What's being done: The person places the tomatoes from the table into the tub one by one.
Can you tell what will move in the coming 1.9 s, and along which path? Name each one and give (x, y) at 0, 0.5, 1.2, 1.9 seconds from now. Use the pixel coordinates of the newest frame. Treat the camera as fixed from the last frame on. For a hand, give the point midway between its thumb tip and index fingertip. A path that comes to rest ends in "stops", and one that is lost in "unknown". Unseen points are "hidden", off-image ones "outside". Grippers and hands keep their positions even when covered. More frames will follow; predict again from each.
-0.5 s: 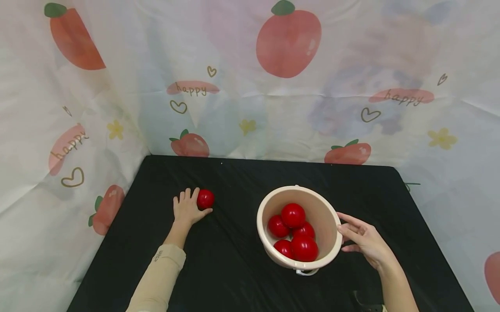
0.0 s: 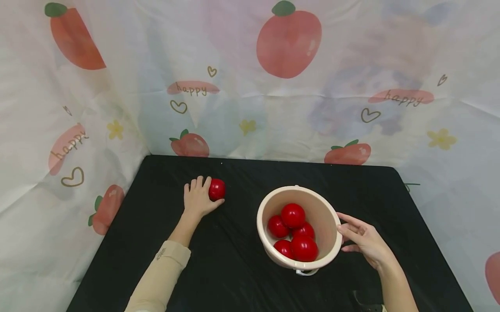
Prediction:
red tomato: (216, 190) (250, 183) (292, 218) (292, 233)
left hand: (225, 188) (257, 182) (298, 216) (296, 230)

